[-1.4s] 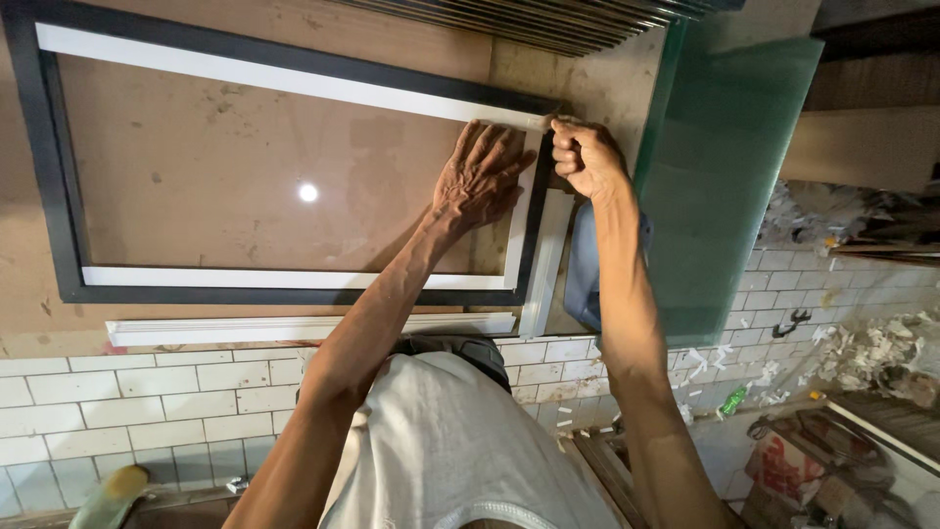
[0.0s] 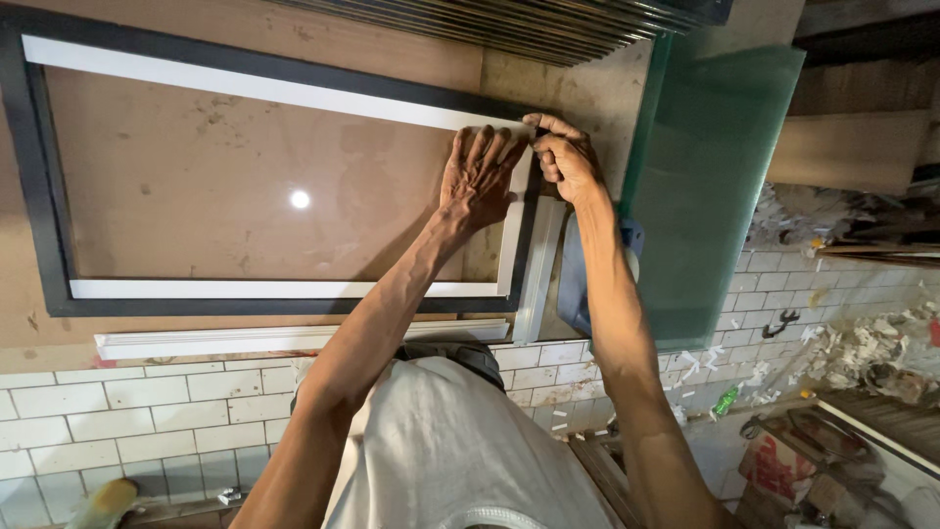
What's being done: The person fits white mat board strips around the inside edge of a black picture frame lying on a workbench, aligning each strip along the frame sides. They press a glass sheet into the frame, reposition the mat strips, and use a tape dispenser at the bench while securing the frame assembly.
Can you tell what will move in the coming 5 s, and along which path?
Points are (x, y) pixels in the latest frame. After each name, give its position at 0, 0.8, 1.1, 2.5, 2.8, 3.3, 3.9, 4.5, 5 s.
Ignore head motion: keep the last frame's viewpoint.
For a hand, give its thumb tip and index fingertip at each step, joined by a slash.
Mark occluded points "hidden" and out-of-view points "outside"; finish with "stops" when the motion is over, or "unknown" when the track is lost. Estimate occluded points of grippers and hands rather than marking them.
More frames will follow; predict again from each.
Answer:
piece of clear tape: hidden hidden hidden hidden hidden hidden hidden (579, 330) (536, 351)
left hand: (516, 200)/(517, 139) (517, 188)/(521, 124) (512, 193)/(526, 122) (484, 274)/(510, 252) (476, 286)/(504, 282) (473, 280)/(479, 286) (465, 283)/(492, 277) stops
right hand: (537, 144)/(527, 122) (576, 135)/(588, 99) (554, 164)/(564, 137) (621, 330)/(643, 317) (563, 403)/(571, 395) (611, 334)/(616, 324) (599, 323)/(599, 310) (586, 334)/(587, 337) (536, 356)/(536, 348)

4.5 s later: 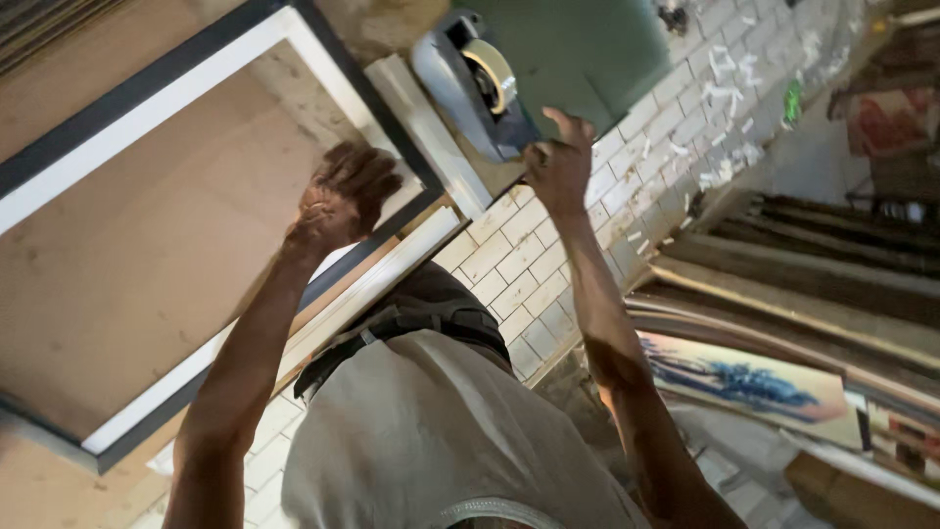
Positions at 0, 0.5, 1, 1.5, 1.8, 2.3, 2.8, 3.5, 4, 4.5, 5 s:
piece of clear tape: (526, 153) (498, 204) (434, 191) (435, 191) (434, 191) (431, 190) (432, 193) hidden hidden hidden hidden
left hand: (378, 196)/(395, 185) (380, 199)/(398, 180) (397, 210)/(421, 183) (391, 191)/(412, 155) (385, 199)/(412, 175) (395, 207)/(421, 184) (348, 141)/(378, 129) (418, 186)/(412, 178) (417, 190)/(410, 169) (432, 189)/(414, 156) (430, 199)/(414, 166)
right hand: (534, 151)/(537, 152) (499, 209)/(498, 201) (435, 206)/(438, 183) (436, 192)/(450, 149) (433, 188)/(450, 155) (432, 190)/(449, 155) (436, 193)/(457, 154) (478, 250)/(483, 218) (495, 235)/(497, 206) (527, 128)/(525, 116) (544, 142)/(539, 118)

